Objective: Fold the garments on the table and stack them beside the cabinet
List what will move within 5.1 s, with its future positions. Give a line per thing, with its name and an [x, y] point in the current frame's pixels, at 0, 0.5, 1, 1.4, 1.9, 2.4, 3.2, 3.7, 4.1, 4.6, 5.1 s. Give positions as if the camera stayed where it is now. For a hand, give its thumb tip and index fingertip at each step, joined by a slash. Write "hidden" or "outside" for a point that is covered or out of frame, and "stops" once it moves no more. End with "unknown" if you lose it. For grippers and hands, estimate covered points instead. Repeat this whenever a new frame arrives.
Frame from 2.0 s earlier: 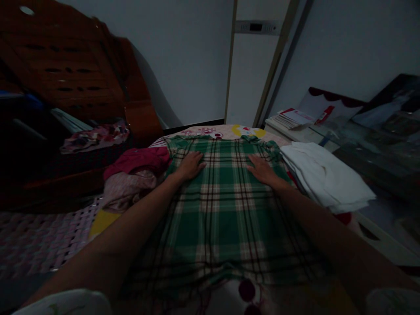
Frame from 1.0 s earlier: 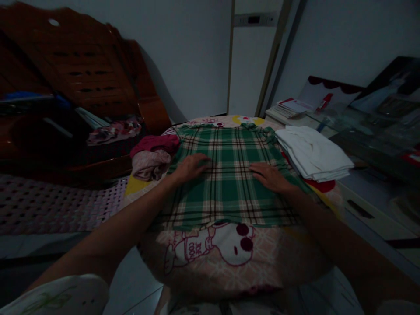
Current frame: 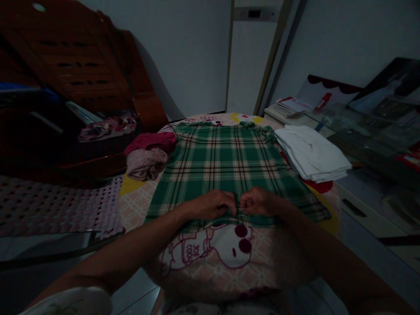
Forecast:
green plaid shirt: [226, 173] [227, 175] [225, 180] [225, 181] [241, 176] [243, 177] stops
left hand: [227, 211]/[234, 217] [222, 249]/[235, 228] [173, 168]/[166, 168] [167, 176]/[162, 179] [217, 193]/[217, 194] [184, 142]/[183, 139] [186, 138]/[185, 135] [187, 137]/[187, 130] [211, 134]/[216, 130] [218, 141]/[223, 134] [217, 157]/[222, 142]
right hand: [245, 213]/[246, 213] [248, 241]/[252, 225] [226, 193]/[232, 196] [215, 186]/[220, 190] [215, 179]/[207, 176] [209, 190]/[198, 188] [215, 201]/[211, 202] [215, 207]/[213, 210] [225, 207]/[223, 209] [228, 210]/[227, 212] [220, 210]/[219, 211]

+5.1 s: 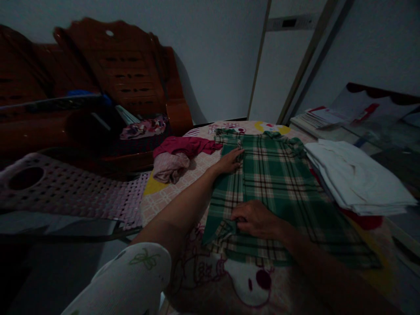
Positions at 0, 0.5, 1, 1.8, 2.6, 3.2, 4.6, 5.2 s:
green plaid shirt: [268, 192] [268, 190] [267, 189] [267, 190] [268, 191] [266, 190] [259, 196] [259, 195]
left hand: [238, 166]/[244, 151] [240, 165]/[245, 155] [235, 160]/[241, 149] [229, 162]/[228, 150] [239, 153]/[235, 151] [244, 143]/[244, 146] [252, 163]/[253, 154] [253, 164]/[253, 154]
right hand: [237, 225]/[236, 226] [239, 235]/[237, 246] [232, 245]/[229, 244] [248, 246]/[243, 243] [239, 220]/[250, 222] [249, 222]/[252, 223] [316, 185]/[313, 185] [308, 179]/[305, 181]

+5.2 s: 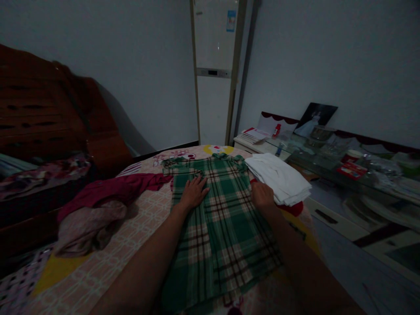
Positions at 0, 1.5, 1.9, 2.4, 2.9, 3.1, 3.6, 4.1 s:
green plaid shirt: [220, 219] [221, 217] [220, 220] [217, 221] [217, 217] [212, 222] [213, 223] [209, 224]
left hand: [208, 188]/[206, 179] [217, 175]/[219, 172] [214, 176]/[216, 179] [215, 175]/[216, 176] [210, 170]/[211, 167] [204, 169]/[206, 163] [212, 205]/[214, 202] [219, 213]/[219, 201]
right hand: [254, 190]/[253, 192] [247, 210]/[239, 207] [245, 224]/[238, 221] [238, 242]/[225, 235] [221, 245]/[212, 236] [222, 214]/[219, 216] [245, 214]/[253, 219] [251, 269]/[253, 255]

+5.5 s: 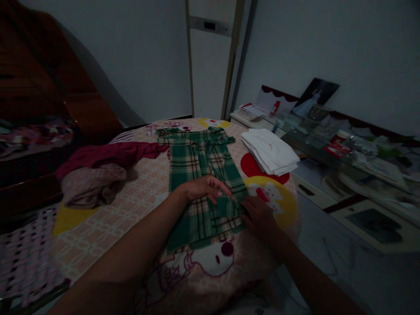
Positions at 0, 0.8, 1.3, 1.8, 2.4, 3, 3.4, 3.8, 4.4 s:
left hand: [224, 197]/[230, 195] [233, 188]/[228, 186] [232, 180]/[233, 175] [232, 185]/[232, 182] [221, 211]/[223, 209] [224, 218]/[229, 218] [226, 220]/[233, 220] [228, 229]/[228, 227] [228, 237]/[229, 232]
right hand: [243, 212]/[240, 206] [243, 208]/[238, 201] [236, 206]/[241, 198] [256, 203]/[248, 197] [259, 212]/[252, 215] [261, 204]/[255, 206] [237, 160]/[234, 162] [230, 160]/[233, 161] [227, 160]/[225, 160]

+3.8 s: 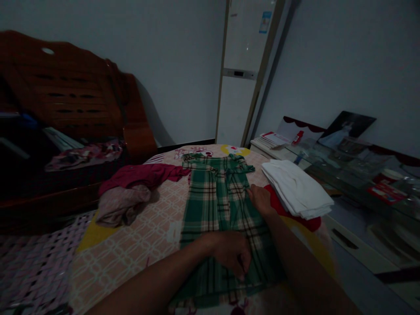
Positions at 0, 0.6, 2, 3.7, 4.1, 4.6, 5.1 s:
green plaid shirt: [223, 219] [224, 217] [228, 215] [221, 216] [220, 215] [223, 192] [219, 186]
left hand: [242, 282]/[242, 279] [242, 297]/[243, 289] [235, 173]/[238, 170] [210, 299]/[210, 292] [212, 290]/[215, 288] [205, 189]/[210, 191] [209, 217]/[211, 211]
right hand: [249, 191]/[252, 191] [246, 191]/[243, 190] [230, 198]/[233, 186] [260, 283]/[245, 277] [251, 267]/[242, 268] [250, 188]/[238, 185] [238, 209]/[233, 211]

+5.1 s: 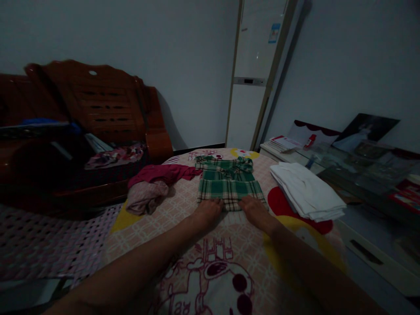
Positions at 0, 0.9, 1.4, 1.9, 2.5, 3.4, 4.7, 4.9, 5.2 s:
green plaid shirt: [228, 185] [232, 229] [232, 223] [230, 223] [231, 224] [225, 222] [227, 223] [227, 225] [228, 226]
left hand: [219, 213]/[221, 208] [223, 200]/[225, 202] [207, 175]/[204, 175] [200, 173]/[200, 172] [200, 174]/[200, 175] [201, 173]/[201, 173] [211, 164]/[211, 162] [198, 169]/[199, 168] [198, 175]/[203, 171]
right hand: [246, 208]/[241, 209] [247, 219]/[242, 221] [246, 178]/[251, 180] [253, 174]/[253, 176] [248, 173]/[248, 173] [221, 199]/[218, 199] [222, 189]/[228, 196] [227, 180]/[229, 184] [227, 183]/[229, 186]

